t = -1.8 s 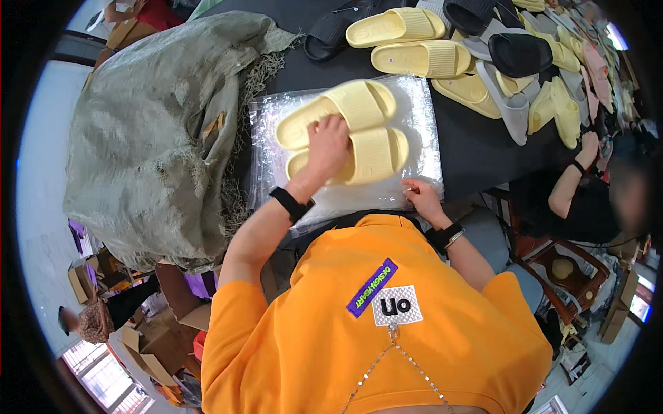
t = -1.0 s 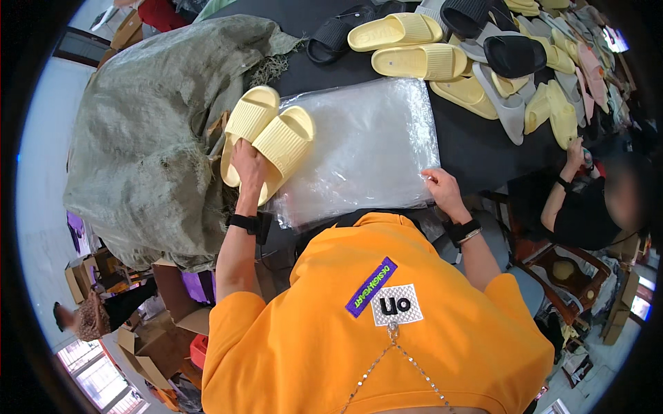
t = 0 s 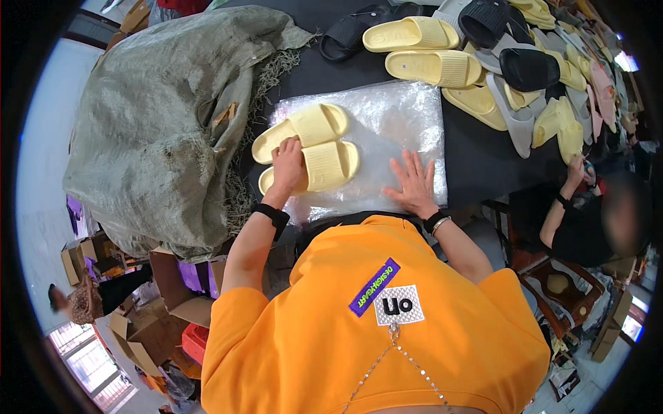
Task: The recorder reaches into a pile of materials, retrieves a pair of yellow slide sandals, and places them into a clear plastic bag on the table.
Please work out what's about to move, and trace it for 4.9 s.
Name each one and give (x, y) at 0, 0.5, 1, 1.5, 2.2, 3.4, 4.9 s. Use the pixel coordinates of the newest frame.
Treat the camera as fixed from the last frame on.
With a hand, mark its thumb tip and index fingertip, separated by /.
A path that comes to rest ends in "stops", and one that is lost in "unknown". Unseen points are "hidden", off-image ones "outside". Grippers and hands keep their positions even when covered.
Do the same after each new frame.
pair of yellow slide sandals: (307, 148) (338, 134) (336, 136) (311, 136) (332, 127) (416, 133) (468, 115)
left hand: (304, 156)/(302, 143) (338, 141)/(338, 129) (338, 143)/(338, 130) (305, 141)/(304, 129) (320, 132)/(321, 125) (399, 133)/(402, 130) (230, 174)/(224, 165)
right hand: (386, 191)/(395, 161) (387, 190)/(395, 161) (398, 175)/(409, 144) (396, 177)/(407, 146) (399, 185)/(406, 158) (401, 184)/(407, 159) (412, 178)/(415, 155)

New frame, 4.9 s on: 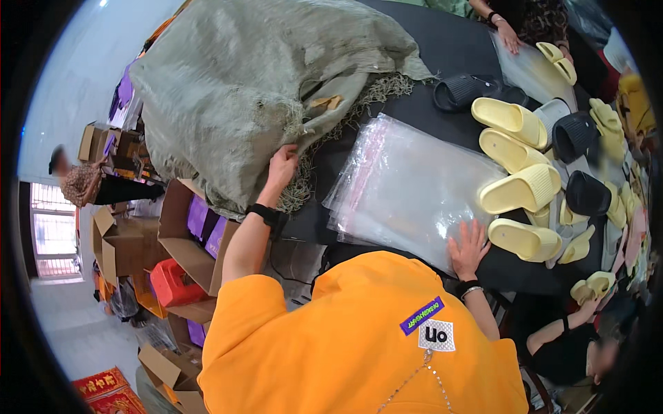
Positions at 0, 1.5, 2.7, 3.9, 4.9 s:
pair of light grey slide sandals: hidden hidden hidden (301, 88) (425, 198)
clear plastic bag: hidden hidden hidden (292, 88) (421, 196)
left hand: (301, 156)/(298, 145) (248, 124)/(245, 118) (231, 115)/(233, 110) (232, 98)/(237, 94) (366, 222)/(377, 210)

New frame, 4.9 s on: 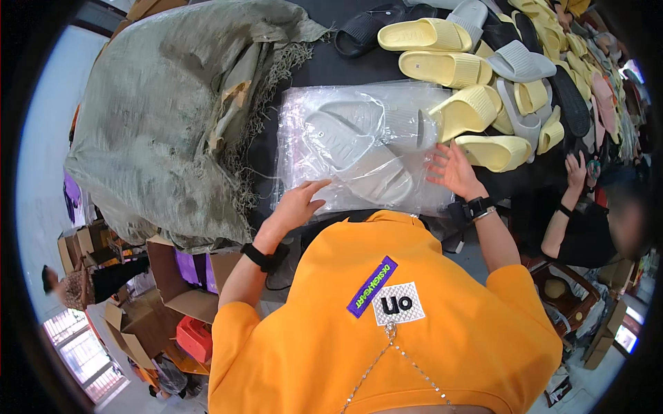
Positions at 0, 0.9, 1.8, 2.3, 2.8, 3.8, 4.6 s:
pair of light grey slide sandals: (368, 148) (362, 143) (364, 151) (363, 149) (346, 151) (218, 90) (285, 106)
left hand: (321, 198)/(326, 180) (291, 135)/(293, 131) (335, 170)/(334, 152) (352, 157)/(358, 143) (335, 158)/(343, 142) (205, 113)/(202, 100) (280, 114)/(277, 101)
right hand: (449, 143)/(431, 147) (423, 143)/(423, 139) (422, 145)/(418, 150) (414, 147)/(410, 152) (413, 164)/(409, 155) (426, 155)/(422, 150) (417, 156)/(412, 140)

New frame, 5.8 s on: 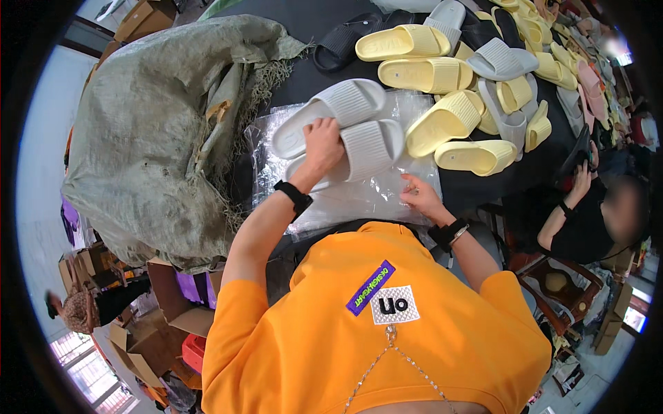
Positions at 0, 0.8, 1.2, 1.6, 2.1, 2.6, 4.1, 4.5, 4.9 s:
pair of yellow slide sandals: (459, 137) (459, 137) (459, 137) (459, 137) (459, 137) (459, 137) (463, 138) (461, 115) (493, 34)
pair of light grey slide sandals: (340, 135) (344, 168) (278, 168) (305, 147) (344, 154) (341, 161) stops
clear plastic bag: (347, 166) (338, 160) (349, 158) (367, 162) (354, 156) stops
left hand: (336, 138)/(336, 129) (340, 174)/(345, 163) (269, 175)/(268, 164) (288, 159)/(291, 149) (324, 163)/(327, 159) (328, 166)/(333, 159) (333, 172)/(337, 157) stops
right hand: (402, 195)/(400, 180) (409, 177)/(404, 172) (412, 180)/(408, 176) (413, 190)/(409, 183) (399, 190)/(398, 179) (397, 184)/(396, 172) (464, 136)/(481, 123) (478, 109)/(486, 94) (490, 37)/(494, 29)

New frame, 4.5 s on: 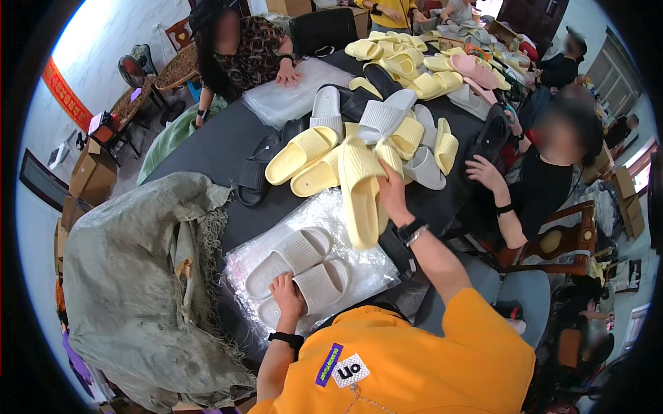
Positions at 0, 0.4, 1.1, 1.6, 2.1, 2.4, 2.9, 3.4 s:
pair of yellow slide sandals: (370, 189) (364, 102) (341, 107) stops
pair of light grey slide sandals: (299, 274) (299, 274) (295, 274) (289, 277) (275, 281) (283, 265) (305, 246) (249, 262)
left hand: (295, 286)/(292, 273) (296, 285)/(294, 274) (296, 282)/(294, 269) (287, 286)/(287, 276) (271, 287)/(271, 275) (281, 272)/(280, 263) (304, 248)/(303, 240) (249, 272)/(246, 264)
right hand: (381, 176)/(381, 159) (361, 108)/(363, 96) (342, 289)/(320, 273) (347, 297)/(334, 268) (346, 262)/(338, 240) (345, 272)/(334, 250) (356, 279)/(348, 256) (355, 288)/(342, 263)

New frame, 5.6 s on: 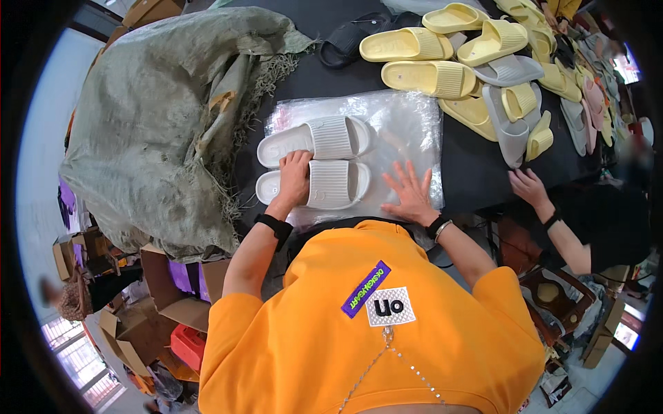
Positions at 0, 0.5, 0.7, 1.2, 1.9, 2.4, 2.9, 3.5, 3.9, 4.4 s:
pair of light grey slide sandals: (315, 162) (335, 167) (335, 167) (327, 164) (301, 161) (318, 167) (326, 164) (330, 166) stops
left hand: (315, 169)/(313, 155) (331, 173)/(339, 162) (332, 173)/(339, 161) (322, 173)/(328, 161) (292, 172)/(295, 159) (314, 174)/(319, 162) (322, 169)/(327, 160) (324, 170)/(329, 162) (328, 171)/(333, 164) (333, 170)/(337, 162)

